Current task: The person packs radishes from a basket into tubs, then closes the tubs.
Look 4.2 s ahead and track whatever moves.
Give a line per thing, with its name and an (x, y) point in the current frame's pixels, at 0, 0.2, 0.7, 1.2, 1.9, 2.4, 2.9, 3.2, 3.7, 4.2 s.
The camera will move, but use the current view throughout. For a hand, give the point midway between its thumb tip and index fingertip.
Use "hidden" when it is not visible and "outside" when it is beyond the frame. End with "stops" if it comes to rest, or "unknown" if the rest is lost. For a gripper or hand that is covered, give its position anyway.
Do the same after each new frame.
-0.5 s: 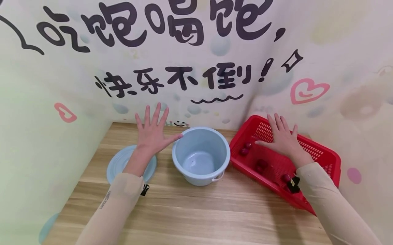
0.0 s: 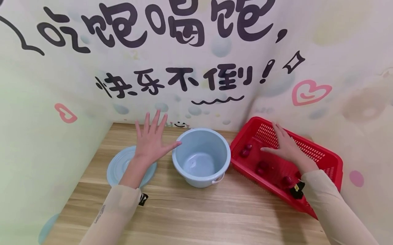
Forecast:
dark red radish: (263, 166) (263, 166) (263, 166) (262, 165) (261, 160) (261, 153) (259, 151) (257, 151) (248, 150) (240, 150)
left hand: (173, 128) (173, 133) (179, 152) (181, 156) stops
right hand: (266, 136) (266, 140) (263, 157) (260, 164) (261, 160) (260, 153) (258, 151) (256, 151) (248, 151) (238, 150)

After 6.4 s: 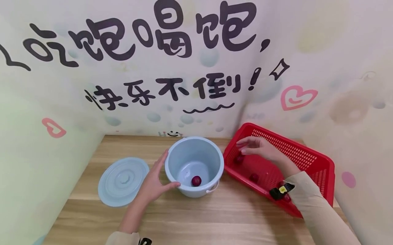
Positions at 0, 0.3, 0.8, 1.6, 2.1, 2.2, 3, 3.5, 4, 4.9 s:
dark red radish: (238, 160) (238, 160) (238, 160) (238, 160) (238, 162) (239, 162) (240, 158) (242, 154) (242, 153) (235, 154)
right hand: (238, 148) (243, 147) (243, 147) (238, 156) (237, 162) (237, 162) (240, 157) (241, 154) (243, 153) (235, 154)

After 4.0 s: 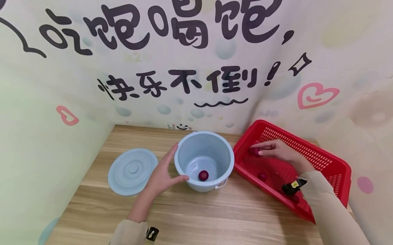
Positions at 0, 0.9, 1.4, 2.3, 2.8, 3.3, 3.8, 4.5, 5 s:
dark red radish: (254, 151) (248, 152) (239, 152) (192, 178) stops
right hand: (254, 151) (247, 151) (238, 151) (233, 146) (245, 144) (258, 146) (264, 166) (261, 177) (261, 175)

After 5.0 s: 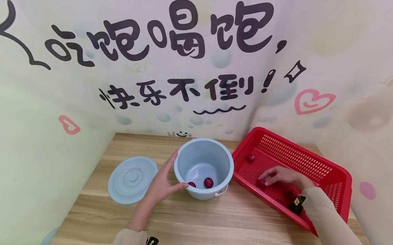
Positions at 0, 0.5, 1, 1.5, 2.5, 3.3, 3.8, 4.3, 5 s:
dark red radish: (262, 182) (263, 174) (261, 166) (258, 160) (239, 158) (229, 161) (216, 174) hidden hidden
right hand: (261, 181) (262, 173) (262, 166) (258, 160) (239, 158) (229, 159) (228, 157) (232, 156) (242, 154)

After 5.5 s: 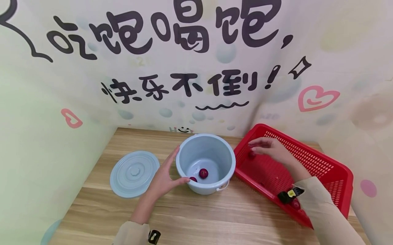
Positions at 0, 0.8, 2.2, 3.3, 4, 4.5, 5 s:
small red radish: (252, 154) (252, 154) (253, 153) (254, 150) (253, 145) (249, 145) (243, 146)
right hand: (250, 147) (253, 144) (251, 153) (252, 151) (251, 146) (248, 145) (242, 146)

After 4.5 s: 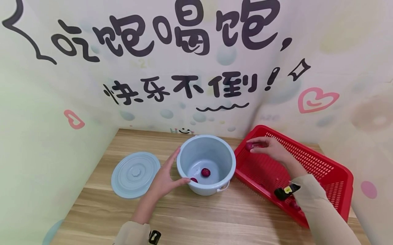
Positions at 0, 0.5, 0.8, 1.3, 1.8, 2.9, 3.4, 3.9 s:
small red radish: (249, 146) (243, 146) (235, 151) (218, 171) stops
right hand: (248, 146) (242, 147) (234, 151) (228, 151) (243, 147) (260, 177) (262, 186) (262, 179)

